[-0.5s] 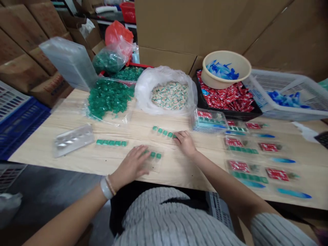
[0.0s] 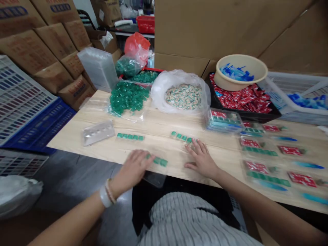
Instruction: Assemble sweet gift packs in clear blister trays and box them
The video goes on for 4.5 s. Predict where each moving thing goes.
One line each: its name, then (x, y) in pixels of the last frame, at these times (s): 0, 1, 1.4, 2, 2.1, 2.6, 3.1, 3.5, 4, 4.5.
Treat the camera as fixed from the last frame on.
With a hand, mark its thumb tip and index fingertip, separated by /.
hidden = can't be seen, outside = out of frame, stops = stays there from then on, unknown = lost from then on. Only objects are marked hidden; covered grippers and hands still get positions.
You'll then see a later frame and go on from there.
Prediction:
clear blister tray with five green sweets: (131, 138) (156, 149) (169, 165) (259, 144) (282, 151) (312, 171) (302, 139) (293, 125) (301, 128) (291, 129)
clear blister tray with five green sweets: (155, 163) (155, 147) (165, 164) (249, 142) (269, 149) (298, 169) outside (298, 152) (301, 151) (301, 151)
clear blister tray with five green sweets: (182, 139) (190, 166) (204, 170) outside (318, 185) stops
left hand: (142, 162)/(153, 152) (161, 163)/(163, 147) (166, 172)/(177, 161) (287, 165)/(270, 144) (327, 170)/(294, 147) outside outside/(326, 138) (317, 128)/(314, 125) (323, 123)/(318, 122) (310, 143)/(311, 140)
right hand: (185, 164)/(185, 146) (211, 184)/(208, 179) (239, 187)/(230, 181) outside outside outside outside outside (322, 120)/(314, 123) (311, 128)/(313, 132)

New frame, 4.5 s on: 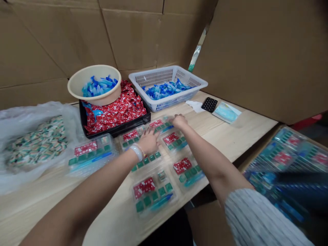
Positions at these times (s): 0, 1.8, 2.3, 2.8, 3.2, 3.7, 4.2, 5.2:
clear blister tray with five green sweets: (188, 172) (187, 174) (180, 188) (181, 188) (182, 189) (185, 192) (184, 190) (182, 184)
blister pack with red and blue sweets: (188, 173) (187, 175) (180, 188) (181, 187) (181, 187) (183, 191) (182, 189) (181, 183)
blister pack with red, green and blue sweets: (153, 194) (110, 225) (105, 231) stops
left hand: (162, 145)/(163, 139) (94, 236)/(87, 223) (180, 214)/(171, 176) (175, 209)/(169, 191) (176, 195)/(177, 193) (175, 191)/(182, 194) (184, 193)/(184, 192) (174, 189)/(172, 183)
right hand: (171, 120)/(176, 120) (189, 199)/(184, 168) (186, 211)/(177, 176) (184, 206)/(176, 177) (183, 207)/(174, 178) unknown

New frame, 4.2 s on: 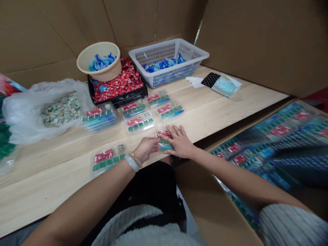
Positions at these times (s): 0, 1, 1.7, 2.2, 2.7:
clear blister tray with five green sweets: (165, 140) (166, 138) (167, 139) (154, 150) (84, 175)
blister pack with red and blue sweets: (165, 141) (166, 139) (167, 139) (154, 151) (84, 176)
left hand: (163, 139)/(163, 139) (159, 140)/(158, 137) (157, 142)/(155, 137) (135, 155)/(137, 147) (54, 188)/(71, 178)
right hand: (164, 153)/(160, 135) (164, 151)/(160, 134) (169, 150)/(169, 130) (162, 150)/(165, 144) (99, 166)/(108, 162)

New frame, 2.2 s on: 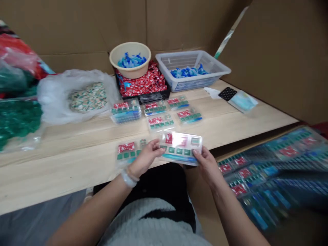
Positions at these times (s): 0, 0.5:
clear blister tray with five green sweets: (181, 148) (120, 160)
blister pack with red and blue sweets: (181, 149) (120, 161)
left hand: (165, 150)/(164, 143) (98, 167)/(107, 162)
right hand: (190, 149)/(190, 144) (134, 154)/(139, 153)

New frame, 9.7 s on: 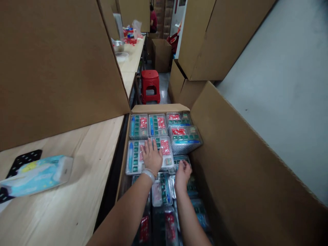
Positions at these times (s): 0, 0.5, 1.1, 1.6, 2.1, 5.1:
blister pack with red, green and blue sweets: (184, 135) (184, 135) (184, 135) (181, 134) (211, 112) hidden
right hand: (179, 157)/(172, 153) (171, 137)/(175, 130) (184, 149)/(180, 128) (189, 137)/(184, 129) (213, 128)/(217, 119) unknown

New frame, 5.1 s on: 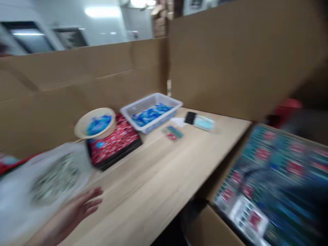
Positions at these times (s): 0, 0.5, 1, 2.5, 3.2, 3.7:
left hand: (86, 202)/(92, 199) outside outside outside outside outside

